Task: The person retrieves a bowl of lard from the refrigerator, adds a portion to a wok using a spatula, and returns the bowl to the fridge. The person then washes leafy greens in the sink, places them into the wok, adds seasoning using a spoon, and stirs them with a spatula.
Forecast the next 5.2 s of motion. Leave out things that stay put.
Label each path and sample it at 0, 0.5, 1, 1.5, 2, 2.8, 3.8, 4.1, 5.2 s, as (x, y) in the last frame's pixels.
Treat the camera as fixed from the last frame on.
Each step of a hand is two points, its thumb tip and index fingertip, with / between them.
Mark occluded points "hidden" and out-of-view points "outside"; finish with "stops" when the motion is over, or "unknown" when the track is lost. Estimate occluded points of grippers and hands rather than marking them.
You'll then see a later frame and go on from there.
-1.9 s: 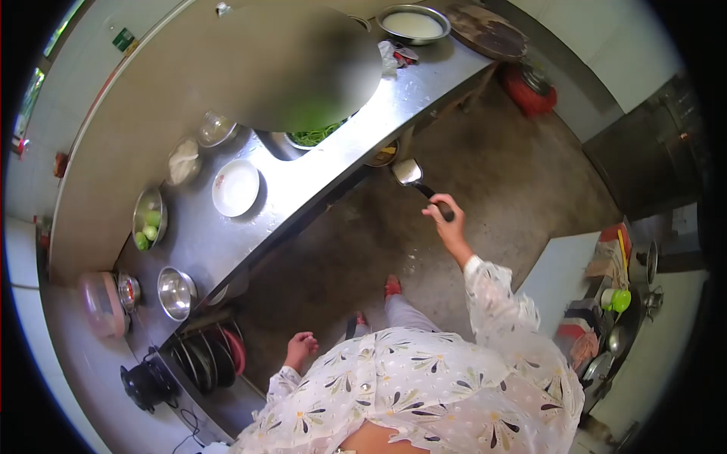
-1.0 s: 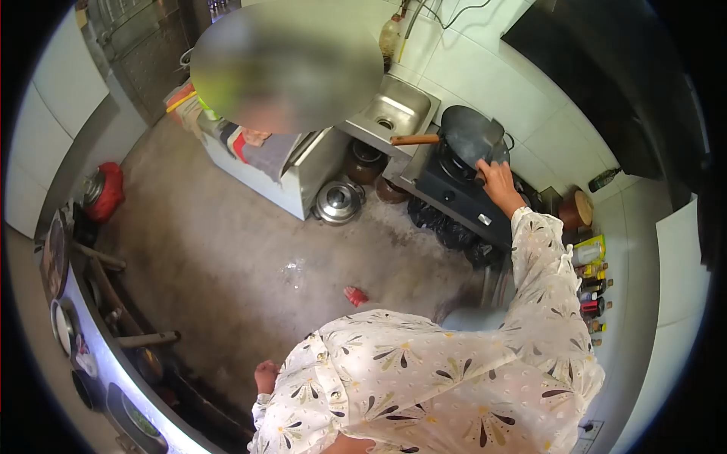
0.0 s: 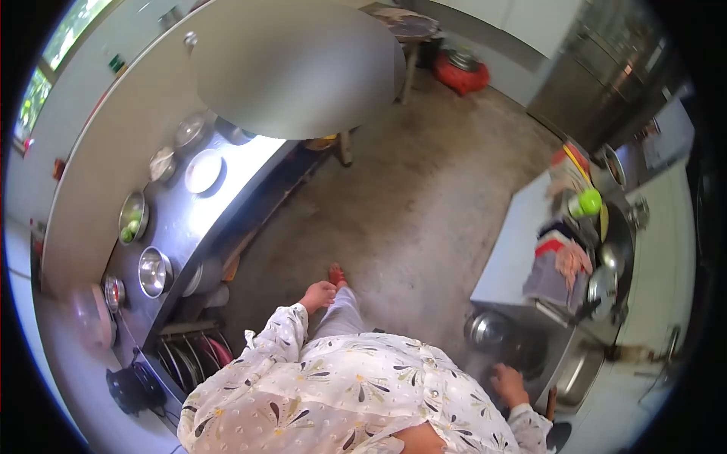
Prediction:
bunch of leafy greens: (298, 153) (298, 153) (298, 153) (262, 146) (265, 156) (250, 148) (232, 122) (245, 110) (263, 61)
left hand: (333, 291)/(335, 290) (272, 185)/(272, 179) (257, 148)/(246, 142) (262, 161)/(240, 142) (254, 166)/(240, 149) (256, 138)/(246, 139) (228, 118)/(223, 110) (242, 105)/(237, 98) (270, 51)/(263, 46)
right hand: (494, 381)/(498, 370) (348, 156)/(340, 132) (288, 133)/(261, 127) (264, 144)/(255, 145) (257, 151)/(253, 143) (245, 129)/(246, 142) (295, 149)/(295, 151) (255, 78)/(252, 85) (270, 52)/(264, 52)

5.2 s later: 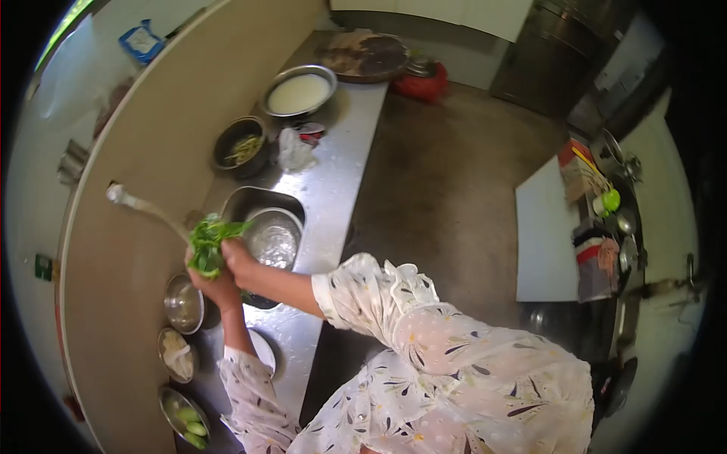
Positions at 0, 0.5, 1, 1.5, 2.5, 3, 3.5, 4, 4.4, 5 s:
metal spatula with dark handle: hidden hidden (614, 364) (612, 361) (618, 368) (607, 373) (605, 368) stops
bunch of leafy greens: (211, 243) (332, 175) (587, 293) (624, 291) (618, 339) (610, 354) stops
left hand: (216, 246)/(201, 239) (332, 185)/(320, 166) (562, 284)/(567, 274) (605, 278)/(607, 271) (604, 339)/(611, 330) (622, 309)/(625, 302) (518, 284)/(512, 278) (519, 287)/(519, 286) (516, 293)/(514, 291) (495, 288)/(490, 283)
right hand: (214, 232)/(205, 231) (338, 163)/(324, 165) (578, 288)/(568, 279) (582, 372)/(583, 375) (588, 375)/(586, 379) (576, 386)/(576, 389) (583, 379)/(584, 379) (585, 375)/(587, 376) (585, 379)/(583, 379) (584, 376)/(581, 378)

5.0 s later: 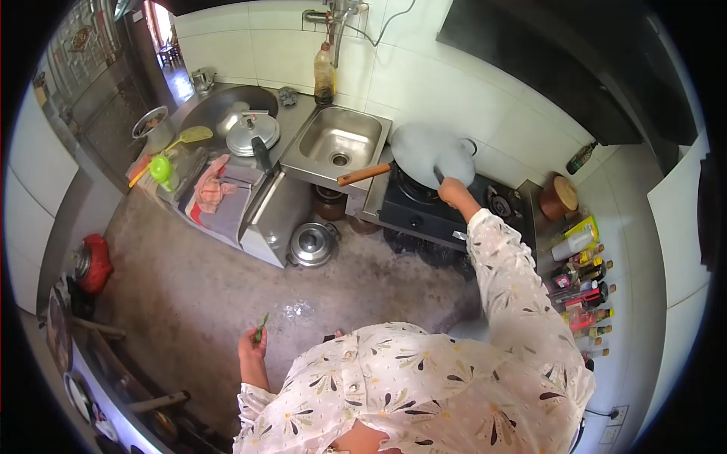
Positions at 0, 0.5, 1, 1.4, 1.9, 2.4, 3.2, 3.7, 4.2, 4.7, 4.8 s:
metal spatula with dark handle: (437, 174) (424, 179) (454, 159) (460, 149) (466, 139) (436, 146) (469, 143) (442, 141) (464, 139) (439, 132) (433, 139)
bunch of leafy greens: (424, 146) (424, 146) (424, 146) (424, 146) (424, 146) (416, 159) (421, 153) (419, 150) (417, 161) stops
left hand: (252, 330)/(252, 327) (262, 278)/(259, 275) (360, 162)/(357, 159) (379, 156)/(378, 144) (275, 358)/(277, 360) (311, 394)/(308, 395) (300, 387)/(300, 383) (300, 391)/(299, 386) (303, 392)/(301, 387) (302, 380)/(301, 376) (301, 379)/(300, 375)
right hand: (443, 195)/(445, 199) (434, 193)/(437, 201) (461, 196)/(467, 182) (467, 180)/(473, 170) (465, 142)/(469, 143) (455, 156)/(448, 148) (475, 122)/(475, 125) (443, 148)/(444, 140) (470, 130)/(471, 128) (453, 141)/(445, 134) (452, 149)/(445, 142)

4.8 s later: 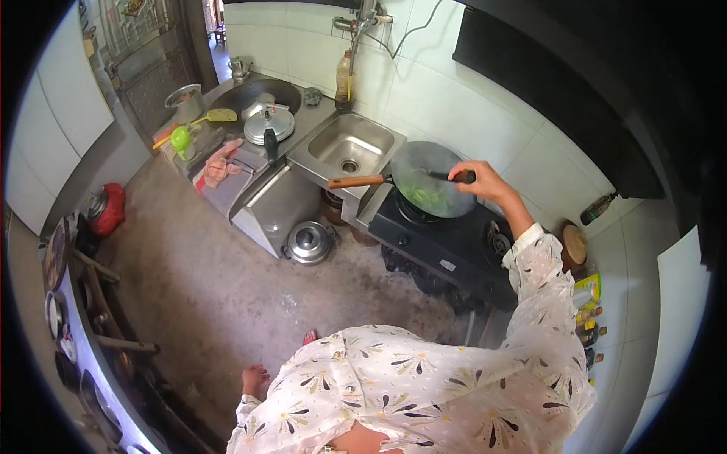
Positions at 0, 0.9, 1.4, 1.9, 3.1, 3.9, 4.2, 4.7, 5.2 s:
metal spatula with dark handle: (441, 176) (468, 179) (440, 199) (475, 179) (429, 204) (465, 180) (450, 183) (470, 179) (441, 197)
bunch of leafy greens: (423, 194) (430, 184) (414, 197) (423, 181) (417, 184) (422, 179) (414, 184) (416, 189) (411, 203)
right hand: (460, 189)/(454, 181) (477, 172)/(476, 172) (452, 207)/(447, 198) (488, 171)/(487, 168) (436, 227)/(432, 219) (476, 168)/(478, 167) (470, 189)/(469, 181) (489, 176)/(490, 172) (461, 212)/(456, 204)

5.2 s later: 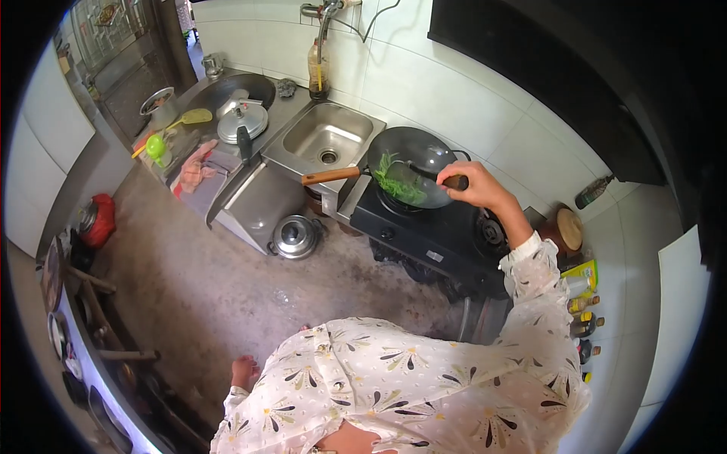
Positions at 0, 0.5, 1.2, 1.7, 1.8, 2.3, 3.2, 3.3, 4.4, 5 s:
metal spatula with dark handle: (427, 175) (419, 186) (410, 187) (423, 166) (436, 164) (423, 178) (409, 186) (415, 177) (424, 181) (416, 170)
bunch of leafy greens: (395, 183) (411, 161) (410, 167) (408, 162) (409, 163) (404, 157) (416, 162) (416, 159) (417, 157) (406, 159)
right hand: (450, 190)/(444, 182) (425, 211)/(422, 203) (411, 211)/(409, 203) (421, 187)/(421, 178) (433, 185)/(434, 176) (418, 205)/(418, 198) (409, 205)/(409, 200) (413, 197)/(414, 192) (417, 203)/(415, 198) (423, 188)/(422, 182)

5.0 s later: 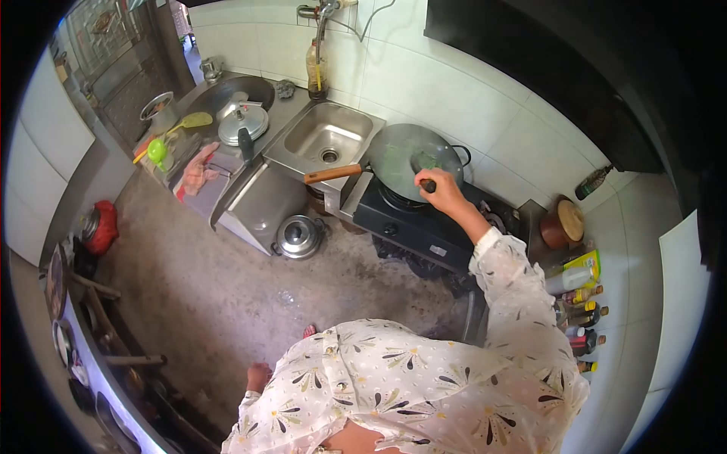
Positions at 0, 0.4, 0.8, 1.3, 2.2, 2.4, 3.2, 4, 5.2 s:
metal spatula with dark handle: (418, 170) (424, 172) (425, 177) (433, 187) (419, 169) (447, 155) (470, 149) (432, 180) (427, 180)
bunch of leafy greens: (408, 160) (407, 164) (407, 164) (411, 173) (415, 168) (416, 168) (410, 167) (402, 181) (387, 180)
right hand: (425, 188)/(424, 183) (423, 184)/(423, 180) (423, 189)/(421, 185) (436, 213)/(430, 209) (423, 186)/(423, 182) (453, 156)/(456, 154) (473, 145)/(472, 141) (451, 198)/(446, 192) (448, 199)/(444, 192)

